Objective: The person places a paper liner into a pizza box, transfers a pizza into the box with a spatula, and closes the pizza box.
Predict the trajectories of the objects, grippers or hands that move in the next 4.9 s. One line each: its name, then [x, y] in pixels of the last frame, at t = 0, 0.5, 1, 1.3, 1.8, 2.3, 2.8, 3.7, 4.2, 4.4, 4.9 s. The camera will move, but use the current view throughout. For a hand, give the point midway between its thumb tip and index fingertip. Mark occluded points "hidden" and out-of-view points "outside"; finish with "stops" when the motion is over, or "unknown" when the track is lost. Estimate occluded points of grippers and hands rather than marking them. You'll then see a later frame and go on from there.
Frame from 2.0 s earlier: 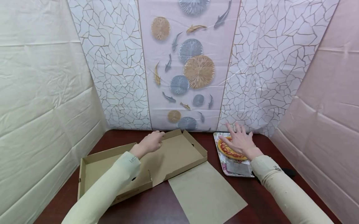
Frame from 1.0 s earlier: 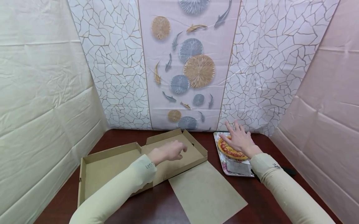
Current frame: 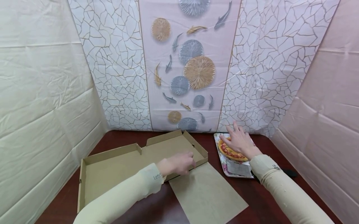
brown paper liner sheet: [207, 194] [207, 194] [207, 194] [208, 193] [210, 195] [210, 194] [211, 194] [211, 191] [211, 190] stops
left hand: [194, 170] [189, 177] [187, 179] [187, 186] [190, 179] [191, 177] [193, 176] [193, 173] [194, 173] [194, 171] [194, 170]
right hand: [226, 130] [226, 134] [226, 135] [228, 135] [227, 136] stops

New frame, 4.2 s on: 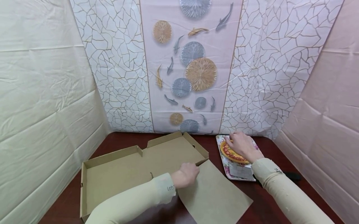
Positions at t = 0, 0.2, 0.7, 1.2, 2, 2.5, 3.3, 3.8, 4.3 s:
brown paper liner sheet: [213, 193] [212, 193] [214, 191] [214, 192] [214, 192] [211, 191] [207, 187] [202, 183] [196, 179]
left hand: [196, 175] [195, 174] [196, 172] [196, 171] [196, 167] [194, 165] [192, 161] [188, 157] [183, 153]
right hand: [232, 140] [232, 140] [231, 139] [228, 132] stops

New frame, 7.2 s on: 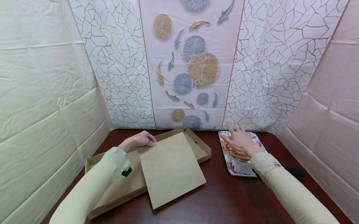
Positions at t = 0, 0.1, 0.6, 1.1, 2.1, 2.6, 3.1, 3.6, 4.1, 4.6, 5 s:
brown paper liner sheet: [170, 169] [169, 168] [163, 169] [160, 169] [150, 170] [146, 169] [140, 168] [136, 169] [134, 170] [130, 170] [127, 171]
left hand: [160, 145] [159, 145] [154, 145] [150, 145] [141, 145] [137, 145] [131, 145] [128, 146] [125, 146] [123, 146] [121, 147]

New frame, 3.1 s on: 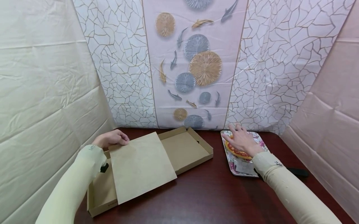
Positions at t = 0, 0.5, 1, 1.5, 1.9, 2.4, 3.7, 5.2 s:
brown paper liner sheet: [142, 167] [138, 168] [136, 169] [133, 169] [129, 169] [126, 171] [126, 174] [128, 176]
left hand: [133, 144] [130, 145] [128, 145] [125, 145] [123, 146] [121, 146] [116, 153] [126, 162]

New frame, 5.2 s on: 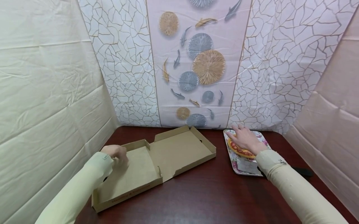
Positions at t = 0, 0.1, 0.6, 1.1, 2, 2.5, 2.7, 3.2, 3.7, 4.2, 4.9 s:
left hand: [130, 160] [132, 156] [141, 147] [148, 146] [152, 145] stops
right hand: [231, 129] [232, 128] [240, 129] [247, 133] [269, 147] [279, 160] [282, 164] [283, 165] [284, 169] [287, 169] [285, 165]

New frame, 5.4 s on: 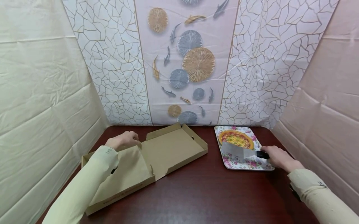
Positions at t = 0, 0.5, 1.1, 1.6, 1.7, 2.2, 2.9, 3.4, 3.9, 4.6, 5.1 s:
metal spatula with black handle: [241, 152] [237, 149] [231, 145] [227, 143] [226, 142] [218, 138] [214, 136] [212, 134] [211, 135] [207, 133] [204, 133]
left hand: [145, 144] [147, 142] [151, 140] [158, 132] [160, 131] [164, 130] unknown
right hand: [267, 156] [262, 153] [256, 149] [251, 147] [251, 146] [243, 142] [238, 139] [236, 138] [235, 139] [232, 137] [230, 139]

